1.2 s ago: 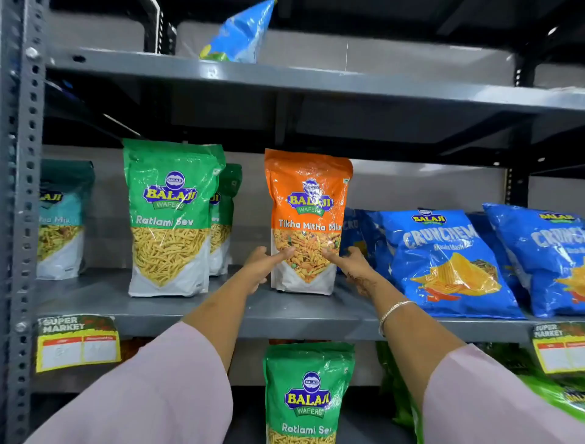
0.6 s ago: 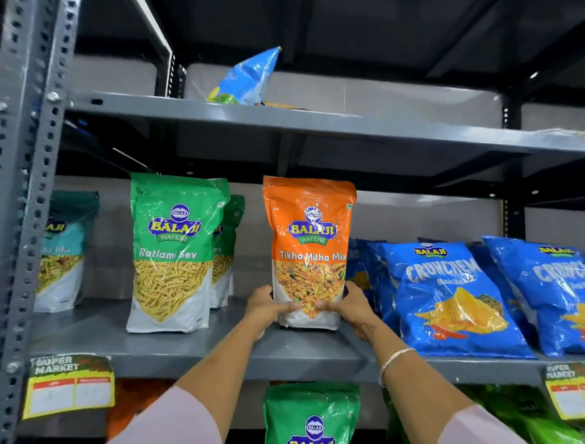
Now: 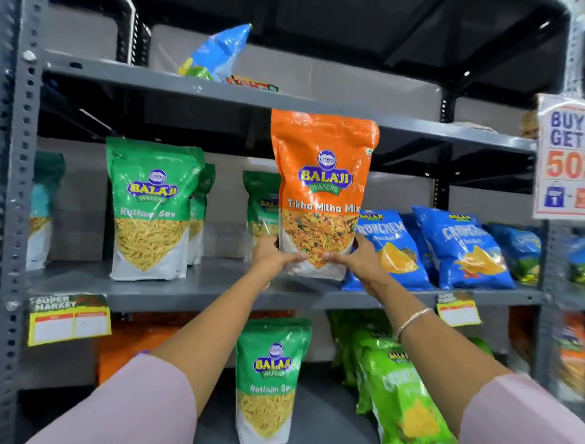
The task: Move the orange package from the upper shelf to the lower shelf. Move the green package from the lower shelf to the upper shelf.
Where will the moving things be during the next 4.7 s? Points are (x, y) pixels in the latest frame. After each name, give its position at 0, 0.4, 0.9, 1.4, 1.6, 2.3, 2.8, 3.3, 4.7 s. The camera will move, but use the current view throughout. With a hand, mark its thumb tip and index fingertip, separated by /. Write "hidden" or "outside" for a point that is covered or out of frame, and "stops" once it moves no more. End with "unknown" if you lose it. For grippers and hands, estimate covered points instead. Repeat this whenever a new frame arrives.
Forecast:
orange Balaji Tikha Mitha Mix package: (322, 195) (376, 238) (371, 366) (348, 377) (344, 373) stops
green Balaji Ratlami Sev package: (270, 380) (270, 380) (270, 380) (270, 380) (270, 380) (270, 380) (270, 380) (267, 377) (287, 191)
left hand: (310, 256)/(291, 245) (365, 321)/(341, 302) (367, 443)/(336, 406) (343, 443)/(320, 423) (341, 436)/(317, 411) (324, 432)/(311, 435) (253, 425)/(226, 416) (253, 430)/(237, 430) (273, 246)/(243, 244)
right hand: (322, 259)/(338, 239) (382, 321)/(400, 290) outside/(395, 397) (352, 441)/(369, 402) (350, 433)/(363, 398) (363, 437)/(369, 437) (276, 441)/(279, 425) (267, 434)/(282, 415) (288, 250)/(303, 244)

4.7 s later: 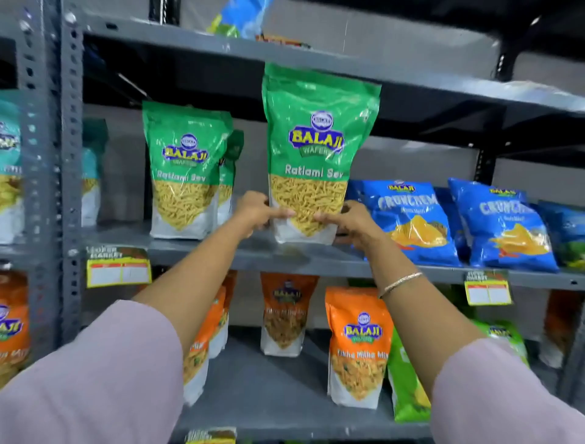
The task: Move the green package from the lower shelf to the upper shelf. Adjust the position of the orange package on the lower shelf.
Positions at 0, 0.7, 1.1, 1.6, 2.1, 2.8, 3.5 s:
orange Balaji Tikha Mitha Mix package: (359, 346) (359, 346) (359, 346) (359, 346) (358, 341) (326, 335) (291, 336)
green Balaji Ratlami Sev package: (314, 157) (308, 186) (307, 186) (301, 193) stops
left hand: (297, 213)/(268, 209) (295, 222)/(272, 222) (295, 221)/(268, 212) (327, 316)/(318, 279) (354, 362)/(323, 343) (320, 365)/(306, 352) (281, 368)/(267, 357)
right hand: (311, 217)/(327, 213) (306, 225)/(325, 227) (315, 218)/(341, 210) (392, 293)/(429, 283) (367, 367)/(384, 354) (330, 377)/(344, 354) (292, 379)/(309, 356)

